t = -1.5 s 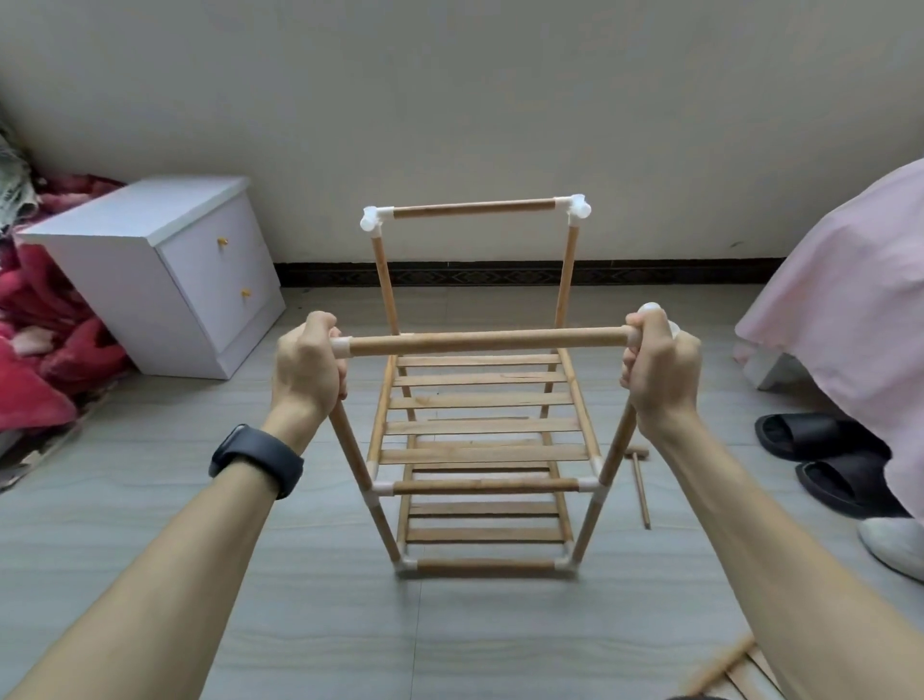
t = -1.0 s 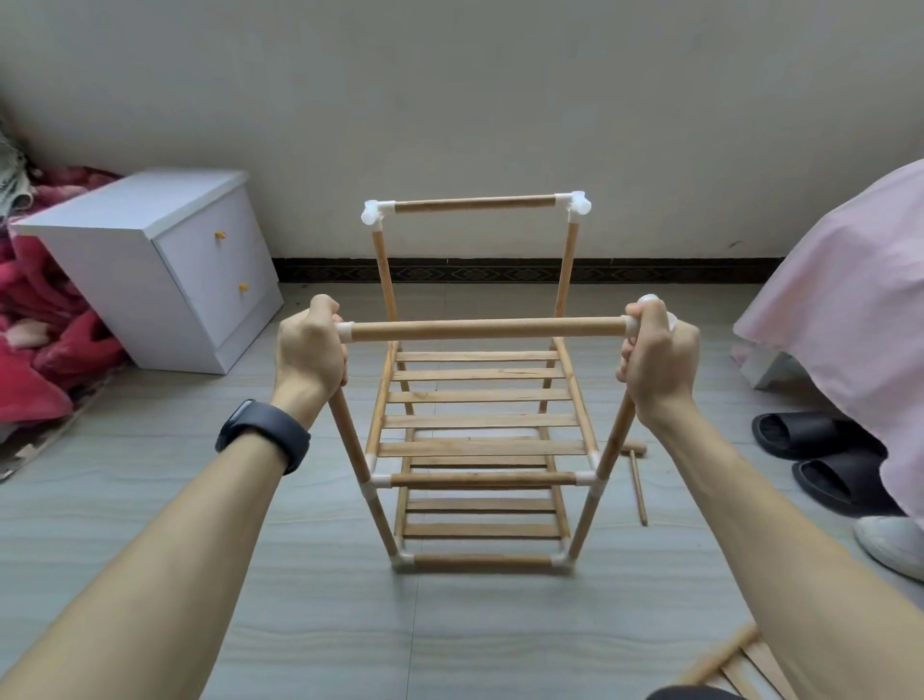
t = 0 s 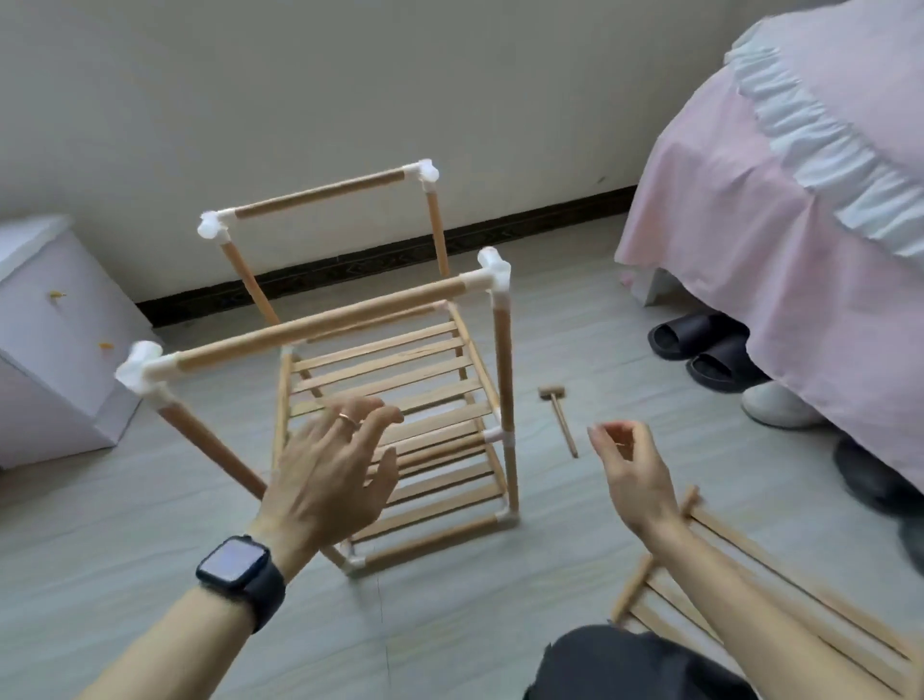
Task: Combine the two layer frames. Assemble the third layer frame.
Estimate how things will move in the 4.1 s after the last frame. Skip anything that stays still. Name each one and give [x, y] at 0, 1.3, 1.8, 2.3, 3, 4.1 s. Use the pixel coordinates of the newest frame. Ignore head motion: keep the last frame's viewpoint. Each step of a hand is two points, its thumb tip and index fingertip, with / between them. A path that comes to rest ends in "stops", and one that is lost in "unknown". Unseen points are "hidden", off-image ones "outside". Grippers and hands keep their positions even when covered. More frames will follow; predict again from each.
wooden rack frame with white connectors: [378, 387] [378, 387] [378, 387] [378, 387] [378, 387] [371, 440]
slatted wooden shelf panel: [765, 613] [782, 456] outside outside [205, 171] [264, 260]
left hand: [393, 448]/[396, 412] [535, 433]/[519, 456] [436, 123]/[456, 184] outside [87, 316]/[115, 306] [128, 347]/[154, 367]
right hand: [590, 422]/[597, 428] [685, 417]/[688, 428] [565, 292]/[572, 250] [504, 148]/[469, 218] [451, 198]/[453, 241] [464, 242]/[456, 266]

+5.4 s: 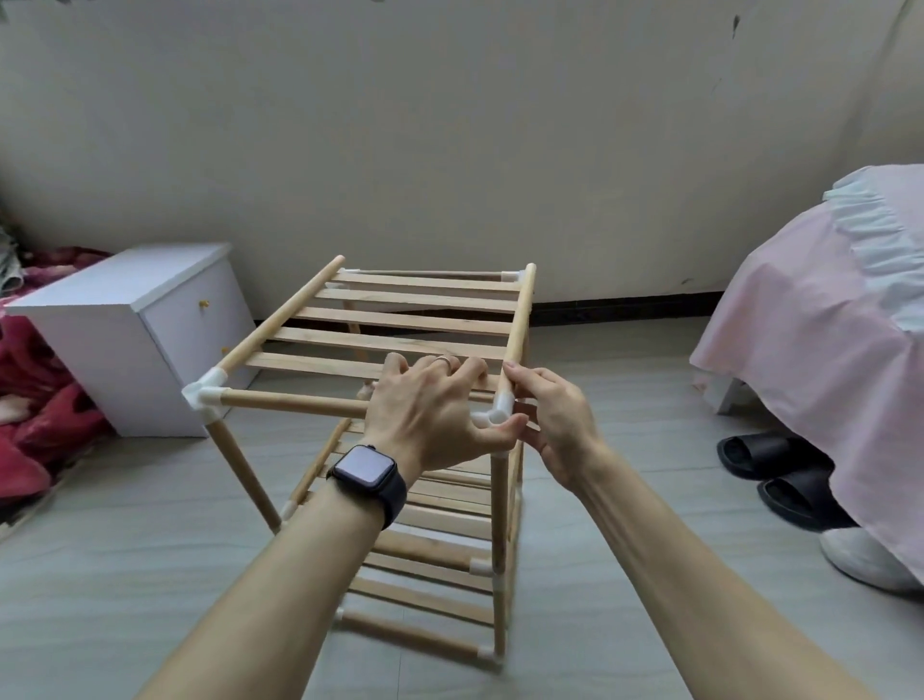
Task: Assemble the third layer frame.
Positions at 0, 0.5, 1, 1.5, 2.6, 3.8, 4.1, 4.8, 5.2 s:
wooden rack frame with white connectors: [411, 479] [414, 466] [448, 461] [442, 463] [434, 470] [442, 473] [498, 476] [502, 490] [519, 500]
slatted wooden shelf panel: [397, 322] [395, 323] [432, 318] [433, 315] [414, 324] [436, 338] [487, 338] [498, 347] [510, 348]
left hand: [518, 418]/[474, 378] [532, 393]/[493, 355] [282, 357]/[304, 370] [282, 341]/[312, 352] [289, 370]/[313, 383] [280, 353]/[241, 364] [358, 394]/[347, 374] [373, 437]/[365, 400] [385, 439]/[379, 413]
right hand: [505, 363]/[498, 385] [521, 354]/[508, 375] [357, 405]/[398, 347] [338, 404]/[352, 362] [317, 445]/[330, 396] [525, 432]/[493, 383] [635, 352]/[630, 322] [415, 422]/[436, 413] [441, 430]/[458, 418]

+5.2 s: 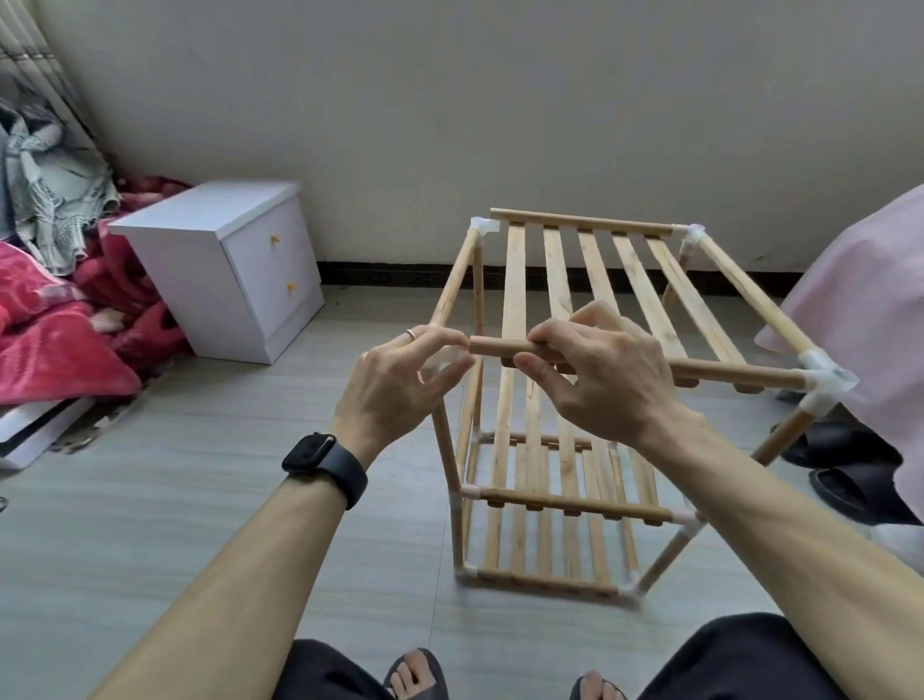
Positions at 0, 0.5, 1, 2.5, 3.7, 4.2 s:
wooden rack frame with white connectors: [577, 440] [587, 437] [584, 418] [597, 402] [572, 399] [577, 394]
slatted wooden shelf panel: [599, 286] [611, 290] [596, 276] [611, 270] [586, 268] [574, 266]
left hand: [469, 360]/[461, 338] [494, 370]/[487, 337] [608, 384]/[609, 359] [540, 298]/[530, 335] [487, 292]/[484, 314] [537, 343]/[526, 301]
right hand: [523, 357]/[536, 350] [530, 367]/[542, 361] [625, 314]/[627, 321] [504, 352]/[534, 370] [487, 379]/[509, 342] [678, 350]/[681, 287]

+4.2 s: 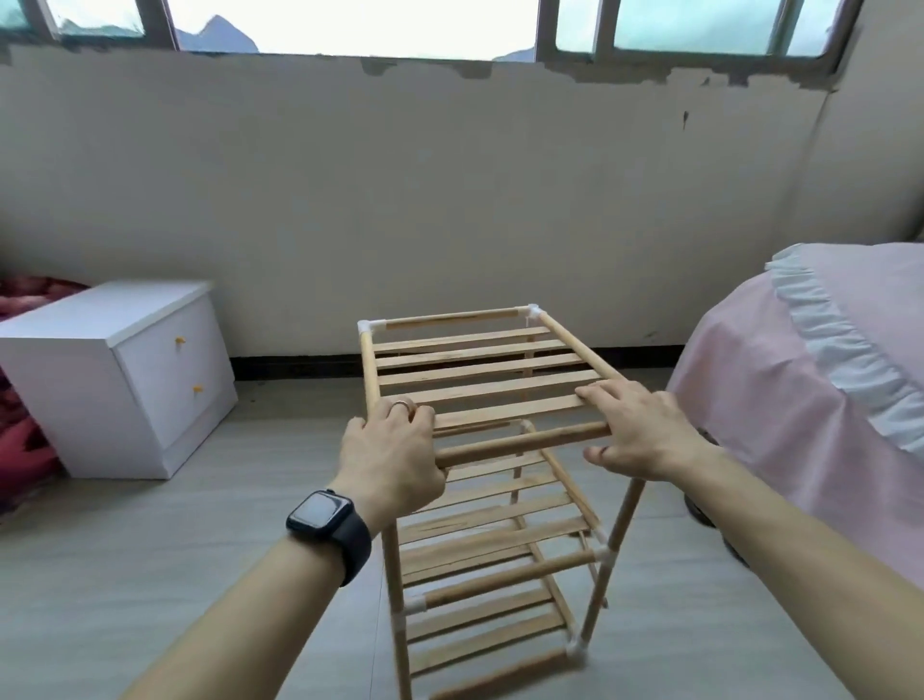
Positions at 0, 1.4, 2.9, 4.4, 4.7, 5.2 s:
wooden rack frame with white connectors: [491, 498] [460, 491] [423, 485] [387, 519] [379, 513] [382, 507]
slatted wooden shelf panel: [476, 371] [458, 371] [419, 364] [371, 379] [360, 377] [368, 374]
left hand: [446, 451]/[434, 407] [381, 427]/[382, 407] [346, 412]/[321, 399] [299, 493]/[290, 415] [273, 474]/[264, 420] [262, 453]/[258, 442]
right hand: [578, 443]/[574, 383] [555, 428]/[548, 413] [342, 447]/[359, 414] [495, 442]/[477, 400] [454, 457]/[448, 417] [459, 425]/[447, 411]

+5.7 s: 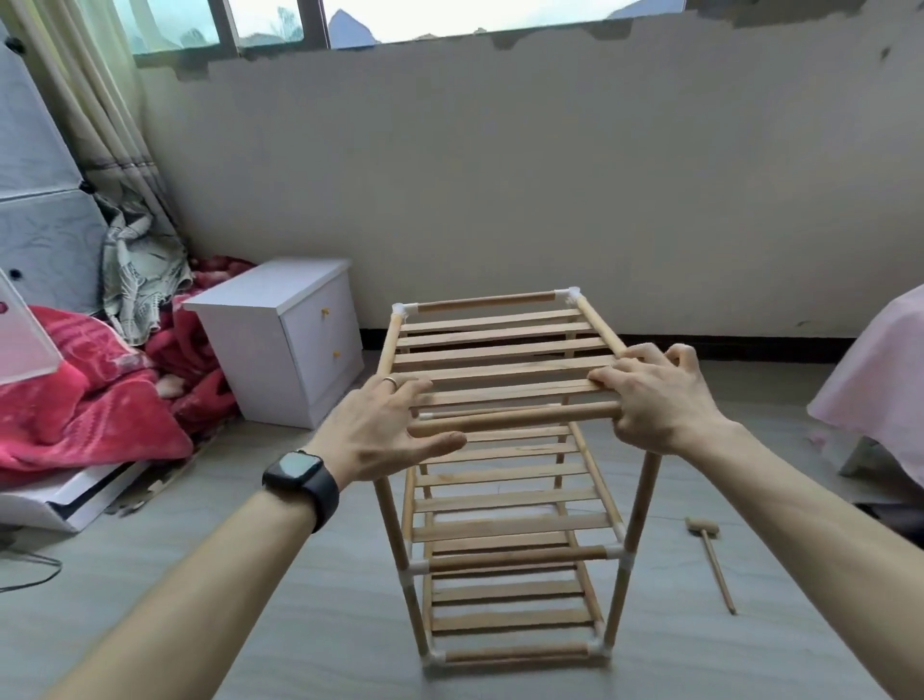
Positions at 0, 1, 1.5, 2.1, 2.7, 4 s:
wooden rack frame with white connectors: [508, 483] [518, 465] [502, 458] [502, 458] [502, 458] [509, 473]
slatted wooden shelf panel: [501, 354] [515, 340] [505, 341] [505, 341] [505, 341] [496, 347]
small wooden mallet: [713, 559] [713, 559] [713, 559] [713, 559] [709, 635] [689, 329]
left hand: [458, 432]/[433, 379] [445, 365]/[440, 384] [575, 554]/[589, 501] [644, 535]/[599, 500] [637, 543]/[600, 504] [576, 388]/[569, 375]
right hand: [606, 407]/[589, 380] [486, 394]/[492, 378] [669, 558]/[681, 498] [696, 598]/[712, 576] outside [706, 187]/[722, 242]

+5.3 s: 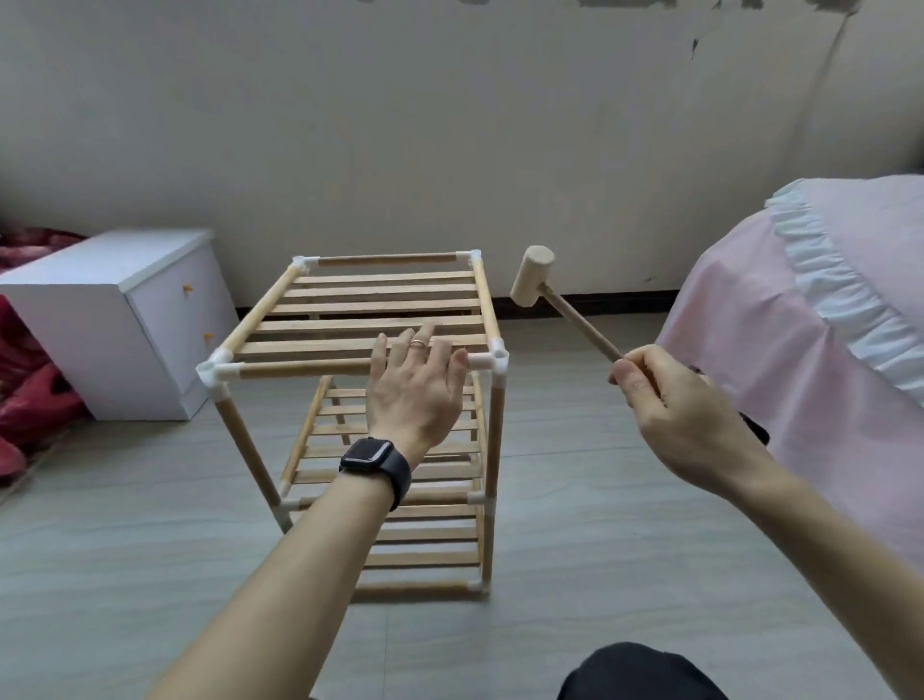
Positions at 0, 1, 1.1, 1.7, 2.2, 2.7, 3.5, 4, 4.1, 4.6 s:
wooden rack frame with white connectors: [383, 430] [385, 433] [384, 432] [386, 430] [437, 431] [441, 431] [433, 434] [418, 428] [418, 428] [423, 434]
slatted wooden shelf panel: [372, 307] [372, 308] [372, 307] [377, 306] [423, 305] [423, 313] [415, 310] [412, 305] [412, 305] [425, 327]
small wooden mallet: [570, 313] [547, 324] [548, 340] [513, 322] [388, 299] [394, 376] [397, 284] [416, 298] [404, 303] [460, 295]
left hand: [458, 351]/[450, 339] [459, 350]/[446, 358] [459, 349]/[445, 357] [323, 326]/[305, 293] [360, 382]/[329, 348] [364, 410]/[327, 364] [363, 414]/[328, 369] [293, 380]/[290, 348] [307, 355]/[314, 320] [355, 380]/[363, 365]
right hand: [621, 359]/[615, 386] [595, 355]/[614, 376] [603, 363]/[617, 388] [557, 350]/[550, 347] [444, 327]/[423, 307] [448, 391]/[458, 434] [450, 342]/[457, 386] [455, 348]/[459, 384] [442, 351]/[443, 381] [496, 339]/[489, 367]

